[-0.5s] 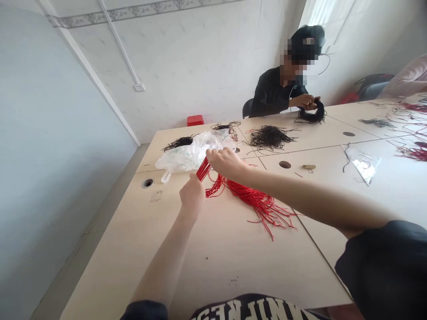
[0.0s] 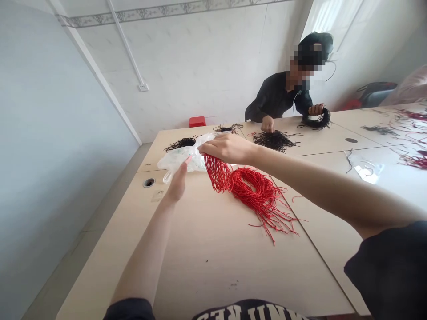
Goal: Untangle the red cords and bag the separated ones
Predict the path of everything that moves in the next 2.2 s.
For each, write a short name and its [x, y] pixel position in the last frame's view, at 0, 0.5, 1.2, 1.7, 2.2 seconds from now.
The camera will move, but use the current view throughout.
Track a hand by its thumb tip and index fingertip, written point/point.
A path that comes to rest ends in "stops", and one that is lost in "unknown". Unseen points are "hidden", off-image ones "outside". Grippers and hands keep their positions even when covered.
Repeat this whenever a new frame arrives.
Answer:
small bunch of red cords: [217, 172] [213, 178] [213, 183] [217, 179] [221, 184]
right hand: [209, 150]/[205, 153] [209, 145]/[209, 153] [202, 143]/[203, 153] [217, 144]/[216, 149] [230, 154]/[227, 157]

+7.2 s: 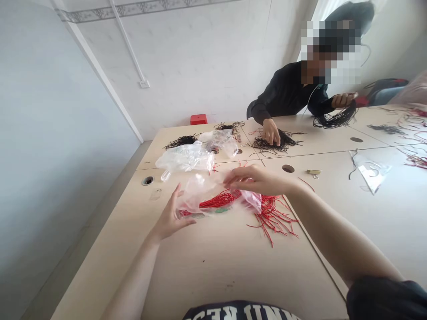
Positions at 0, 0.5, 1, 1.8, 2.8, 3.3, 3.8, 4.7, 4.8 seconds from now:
small bunch of red cords: [210, 204] [216, 201] [205, 215] [195, 211] [201, 209] [198, 216] [211, 220] [223, 218] [223, 218]
clear plastic bag with green print: [213, 197] [218, 195] [199, 199] [187, 204] [201, 196] [190, 203] [205, 207] [216, 208] [216, 208]
left hand: [195, 220]/[181, 184] [208, 211]/[189, 179] [189, 199]/[193, 196] [179, 203]/[183, 197] [176, 203]/[181, 197] [177, 200]/[177, 188] [186, 182]/[187, 195] [210, 187]/[215, 174] [207, 185]/[213, 174]
right hand: [234, 187]/[226, 186] [230, 205]/[232, 195] [221, 200]/[211, 178] [220, 203]/[233, 202] [258, 155]/[239, 142] [214, 204]/[204, 179] [219, 172]/[219, 177] unknown

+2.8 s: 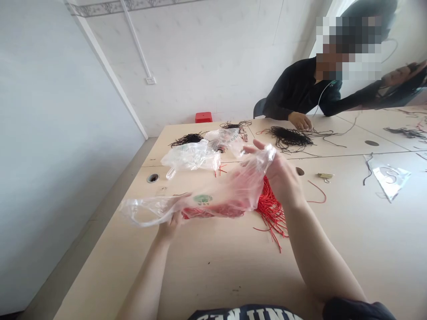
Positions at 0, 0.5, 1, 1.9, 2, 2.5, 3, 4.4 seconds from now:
small bunch of red cords: [210, 211] [206, 217] [220, 222] [232, 221] [232, 221] [225, 224] [219, 221] [227, 224]
clear plastic bag with green print: [210, 197] [198, 203] [214, 208] [226, 210] [226, 210] [225, 216] [220, 210] [225, 218]
left hand: [183, 202]/[188, 197] [185, 200]/[184, 187] [194, 182]/[196, 196] [220, 188]/[224, 174] [217, 186]/[222, 174] [205, 181]/[214, 173] [200, 179]/[212, 171] [219, 212]/[218, 191]
right hand: [275, 157]/[253, 142] [223, 206]/[213, 179] [229, 173]/[228, 178] unknown

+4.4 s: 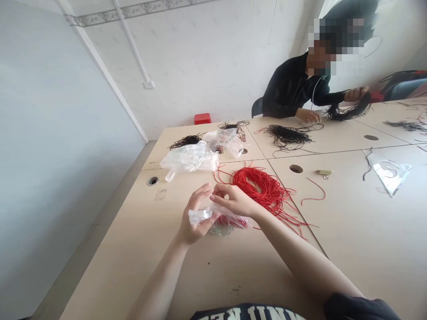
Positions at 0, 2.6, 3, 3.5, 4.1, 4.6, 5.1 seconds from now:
small bunch of red cords: [222, 224] [218, 234] [215, 229] [221, 236] [207, 239] [174, 202] [153, 178]
clear plastic bag with green print: [220, 219] [219, 223] [214, 223] [217, 225] [201, 242] [168, 202] [147, 177]
left hand: [214, 213]/[212, 192] [206, 203]/[211, 191] [203, 198]/[212, 190] [183, 193]/[192, 190] [202, 230]/[198, 233] unknown
right hand: [212, 198]/[216, 201] [225, 218]/[224, 201] [224, 231]/[213, 216] [238, 233]/[237, 238] [215, 242]/[210, 219] [214, 247]/[206, 226] [214, 246]/[207, 227]

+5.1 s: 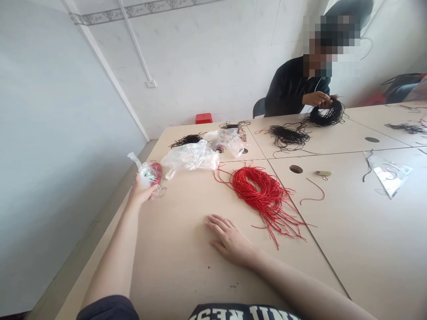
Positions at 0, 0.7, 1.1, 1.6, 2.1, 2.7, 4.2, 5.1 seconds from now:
left hand: [156, 184]/[139, 172] [218, 194]/[218, 178] [226, 190]/[227, 181] [227, 191]/[227, 182] [228, 192]/[227, 182] [227, 192]/[227, 183] [233, 191]/[232, 191] [230, 190]/[231, 194]
right hand: [212, 242]/[206, 224] [215, 239]/[208, 225] [234, 197]/[231, 196] [237, 192]/[238, 188] [241, 197]/[236, 189] [236, 200]/[235, 195] [233, 190]/[232, 197] [235, 190]/[234, 192]

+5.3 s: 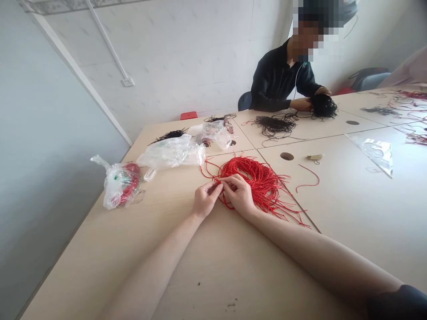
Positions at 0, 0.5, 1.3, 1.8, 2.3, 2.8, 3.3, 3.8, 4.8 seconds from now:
left hand: [221, 185]/[224, 185] [219, 183]/[221, 185] [219, 184]/[220, 185] [220, 186]/[217, 185] [219, 188]/[223, 180] [219, 187]/[224, 183] [220, 187]/[222, 183] [224, 191]/[222, 176] [218, 184]/[219, 183]

